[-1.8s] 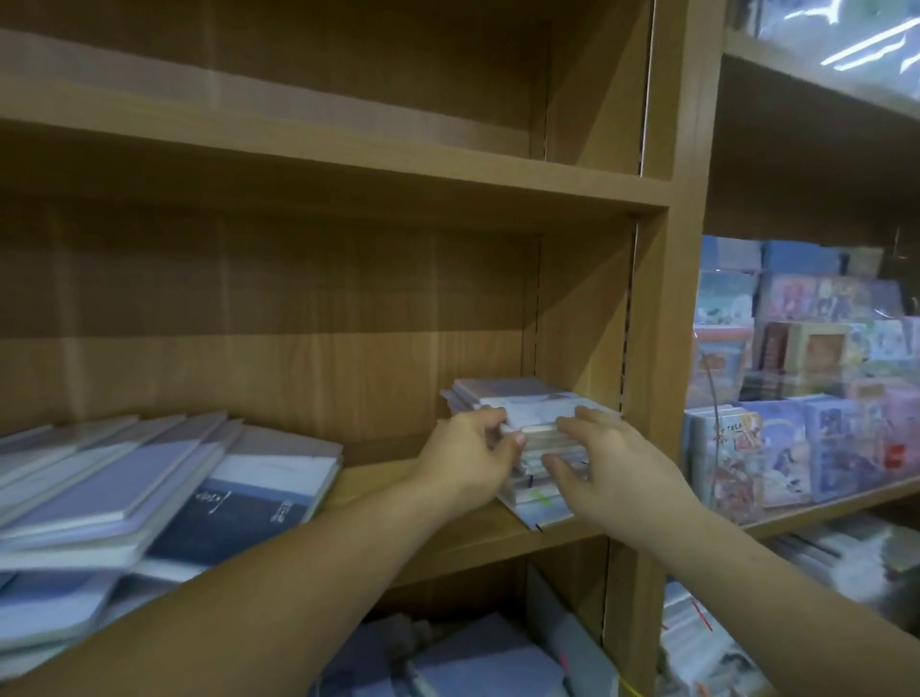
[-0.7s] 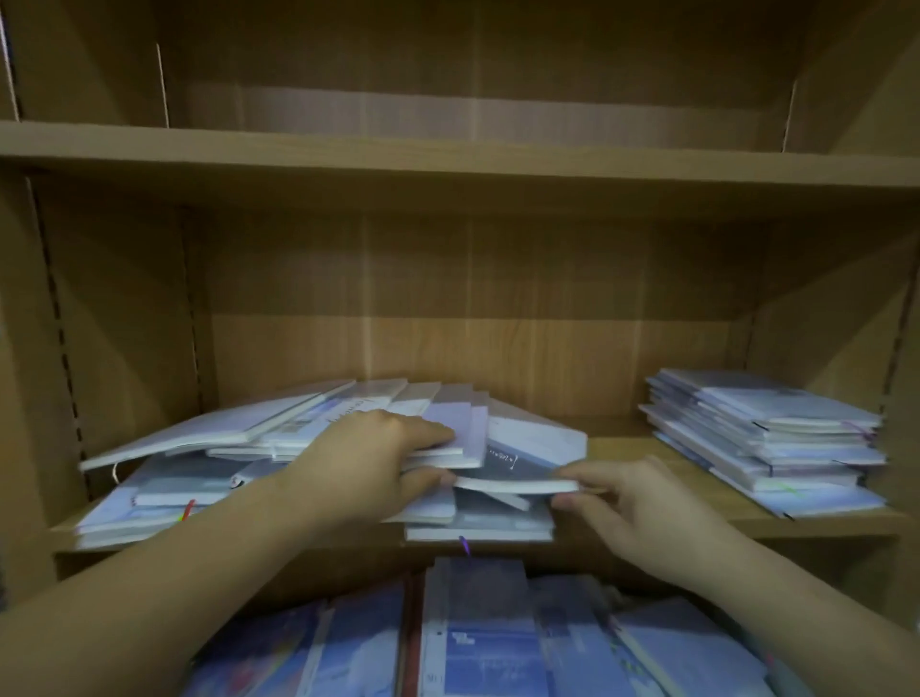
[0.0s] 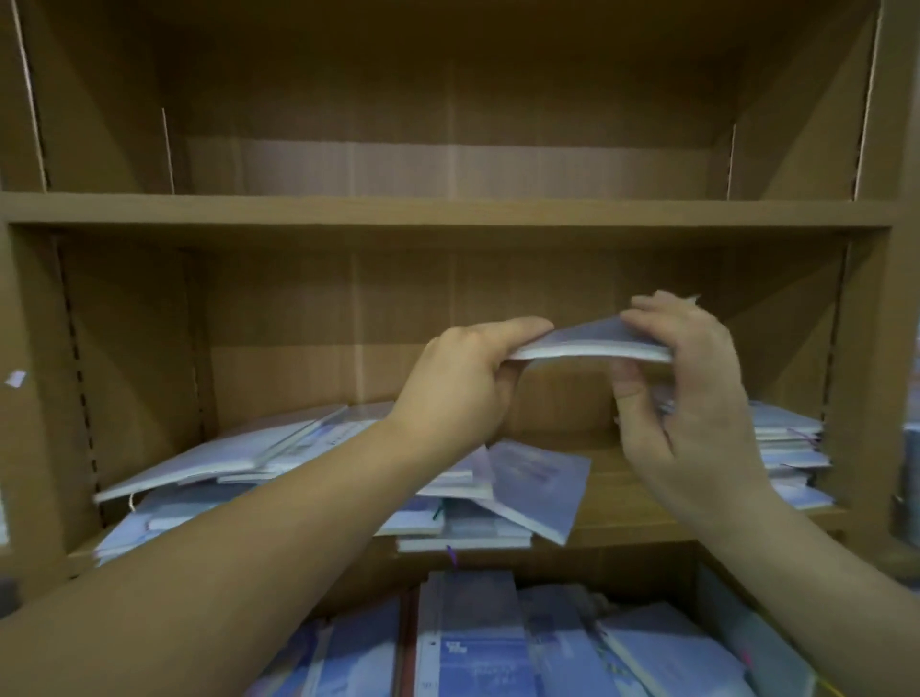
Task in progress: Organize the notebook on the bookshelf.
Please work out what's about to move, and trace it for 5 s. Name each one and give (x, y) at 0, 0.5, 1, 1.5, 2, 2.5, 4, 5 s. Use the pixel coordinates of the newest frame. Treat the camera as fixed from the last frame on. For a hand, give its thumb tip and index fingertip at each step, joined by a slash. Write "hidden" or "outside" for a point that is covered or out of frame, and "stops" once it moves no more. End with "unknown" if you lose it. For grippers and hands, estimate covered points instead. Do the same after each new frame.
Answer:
navy and white notebook: (597, 339) (373, 422) (314, 433) (260, 440) stops
blue Micro-time travel notebook: (535, 486) (535, 486) (535, 486) (523, 485) (542, 486) (580, 490) (696, 506) (773, 389)
left hand: (517, 360)/(547, 325) (299, 444)/(321, 415) (233, 460)/(242, 447) (445, 534)/(444, 503) (460, 544)/(461, 525) (577, 589)/(578, 559) (586, 523)/(573, 474) (739, 425)/(715, 405)
right hand: (619, 370)/(623, 325) (396, 433)/(387, 398) (313, 450)/(319, 424) (501, 570)/(521, 495) (528, 547)/(532, 514) (621, 511)/(607, 514) (688, 551)/(695, 470) (761, 434)/(757, 397)

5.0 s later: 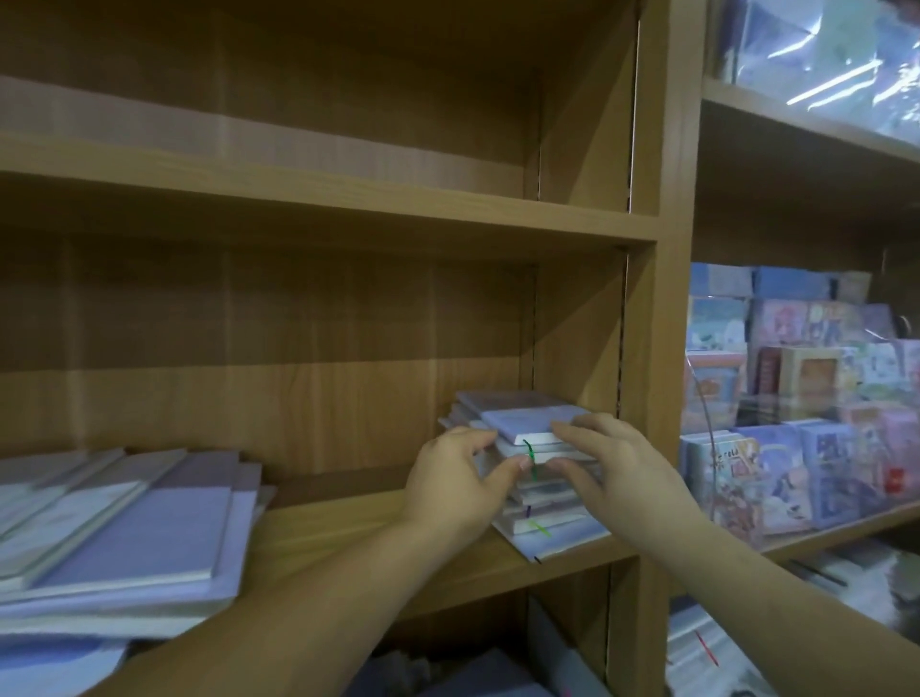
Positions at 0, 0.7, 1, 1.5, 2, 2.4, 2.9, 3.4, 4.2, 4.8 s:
navy and white notebook: (29, 474) (29, 474) (29, 474) outside (40, 517) (152, 504) (229, 477) (212, 518) (20, 661) outside
blue Micro-time travel notebook: (520, 417) (542, 417) stops
left hand: (528, 453)/(511, 431) (216, 605)/(231, 508) outside outside outside outside outside outside outside unknown
right hand: (553, 461)/(552, 419) (270, 552)/(270, 531) outside outside outside outside/(120, 577) (173, 488)/(256, 469) (99, 593)/(211, 513) outside/(63, 627) outside

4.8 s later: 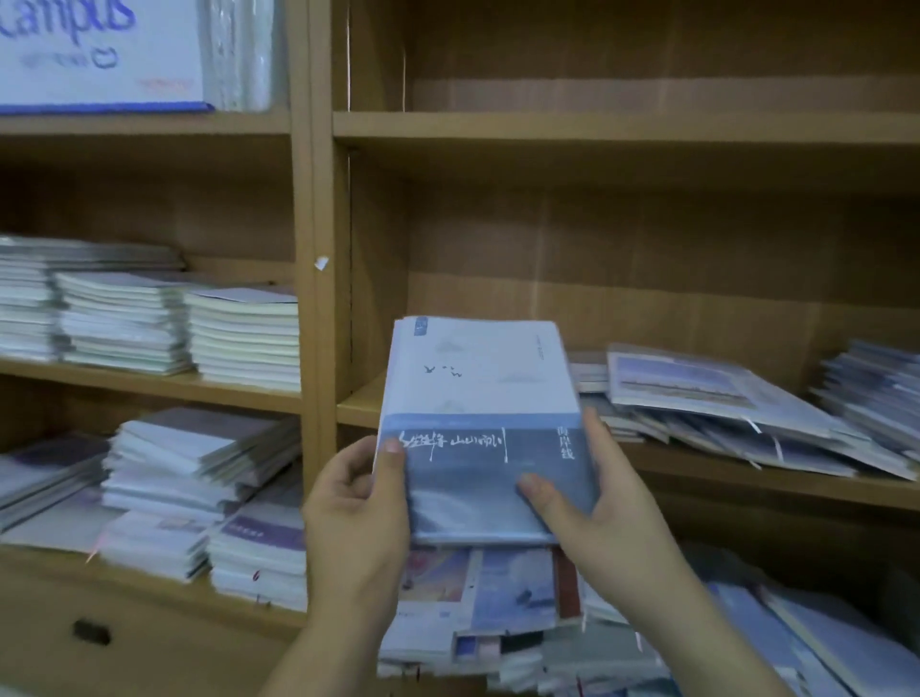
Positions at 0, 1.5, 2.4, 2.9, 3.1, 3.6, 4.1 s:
navy and white notebook: (486, 428) (415, 386) (435, 379) (435, 379) (435, 379) (435, 379) hidden
beach-cover Journey notebooks: (712, 388) (712, 388) (702, 387) (749, 408) (764, 425) (740, 438) (500, 376)
left hand: (396, 441)/(395, 444) (411, 482)/(399, 447) (674, 383)/(657, 392) (732, 373)/(698, 382) (738, 421)/(716, 400) (662, 438)/(653, 408) (422, 357)/(416, 349)
right hand: (528, 470)/(550, 400) (448, 421)/(456, 404) (785, 376)/(772, 397) (811, 398)/(829, 403) (851, 432)/(872, 406) (827, 453)/(885, 380) (558, 395)/(573, 347)

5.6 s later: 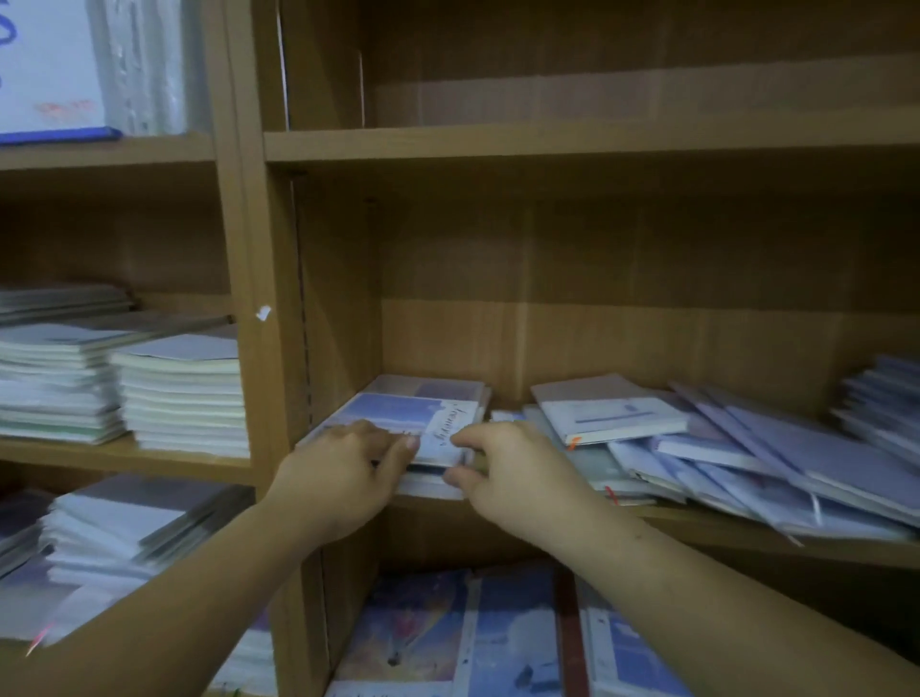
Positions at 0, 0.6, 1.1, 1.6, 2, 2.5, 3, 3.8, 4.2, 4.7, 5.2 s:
lavender notebooks: (819, 453) (858, 443) outside (891, 519) (848, 510) (648, 463) (428, 396) (418, 405) (387, 411) stops
small white notebook with purple stripe: (607, 407) (607, 407) (607, 407) (607, 407) (607, 407) (607, 407) (607, 407) (607, 407) (607, 407) (635, 398) (744, 424)
small pink and purple notebook: (712, 438) (712, 438) (712, 438) (712, 438) (712, 438) (712, 438) (712, 438) (712, 438) (726, 439) (744, 439) (732, 464)
left hand: (417, 438)/(405, 458) (597, 403)/(560, 428) (817, 429)/(780, 461) (840, 507)/(810, 485) (775, 558)/(761, 488) (590, 504)/(571, 425) (368, 376)/(358, 384) (399, 440)/(388, 430) (548, 416)/(539, 426) (598, 387)/(597, 399) (701, 410)/(661, 426)
right hand: (445, 466)/(452, 433) (816, 492)/(810, 445) (880, 512)/(869, 496) outside outside (739, 510)/(801, 418) (447, 470)/(476, 389) (427, 448)/(455, 414) (665, 435)/(662, 424) (784, 441)/(774, 471) (801, 447)/(796, 434)

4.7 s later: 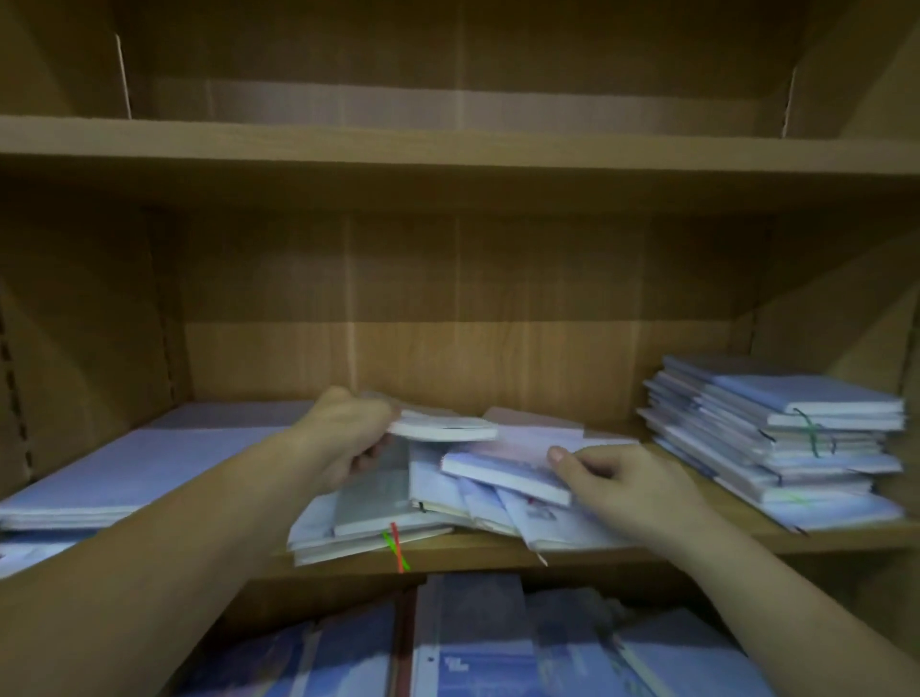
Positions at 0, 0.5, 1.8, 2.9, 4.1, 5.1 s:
small white notebook with purple stripe: (431, 420) (527, 438) (597, 434) (802, 358) (792, 361) (792, 361)
small pink and purple notebook: (520, 454) (518, 479) (506, 355) (825, 387) hidden hidden
pink panda notebook bundle: (575, 510) (575, 510) (575, 510) (575, 510) (577, 484) (580, 496)
left hand: (397, 411)/(394, 424) (496, 426)/(465, 445) (598, 506)/(508, 346) (826, 400)/(798, 408) (503, 508)/(474, 459) (533, 520)/(518, 481)
right hand: (552, 453)/(554, 481) (566, 457)/(579, 441) (605, 499)/(655, 416) (853, 398)/(846, 363) (582, 556)/(593, 514) (605, 571)/(604, 522)

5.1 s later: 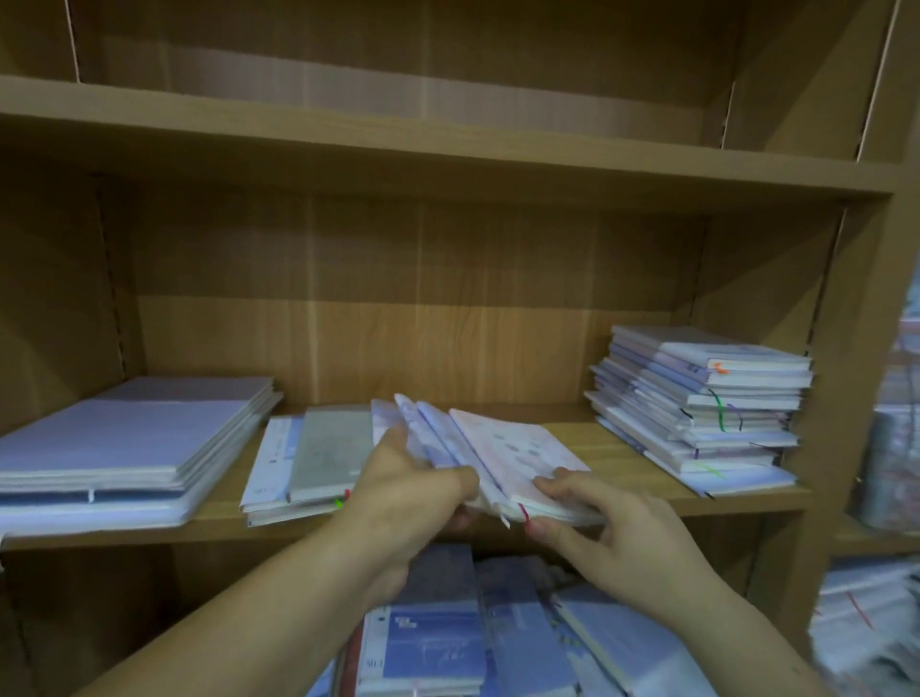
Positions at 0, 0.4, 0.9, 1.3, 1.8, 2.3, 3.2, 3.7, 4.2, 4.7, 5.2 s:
pink panda notebook bundle: (510, 460) (506, 481) (521, 489) (563, 441) (596, 447) (579, 445) (579, 445) hidden hidden hidden hidden
white notebook with photo cover: (388, 423) (388, 423) (388, 423) (388, 423) (388, 423) (447, 451) (463, 481) (578, 444) (576, 439) (563, 448) (563, 448)
gray-green notebook: (333, 450) (333, 450) (333, 450) (333, 450) (333, 450) (333, 450) (333, 450) (357, 452) (359, 465) (386, 491) (452, 462)
blue and white loose-leaf notebook: (275, 463) (275, 463) (275, 463) (275, 463) (275, 463) (275, 463) (275, 463) (336, 463) (341, 479) (279, 485) (317, 481)
left hand: (471, 484)/(461, 450) (488, 511)/(455, 452) (511, 536)/(439, 430) (553, 475)/(498, 401) (564, 478)/(553, 479) (426, 462)/(386, 455) (322, 454)/(311, 466) (358, 521)/(363, 498) (370, 533)/(374, 512) (266, 484)/(258, 475) (285, 517)/(296, 484)
right hand: (532, 527)/(537, 488) (559, 509)/(565, 499) (558, 551)/(567, 483) (612, 492)/(617, 435) (604, 492)/(612, 471) (539, 484)/(537, 462) (524, 492)/(544, 438) (634, 439)/(640, 417) (520, 458)/(527, 446) (445, 501)/(461, 480) (515, 456)/(507, 416)

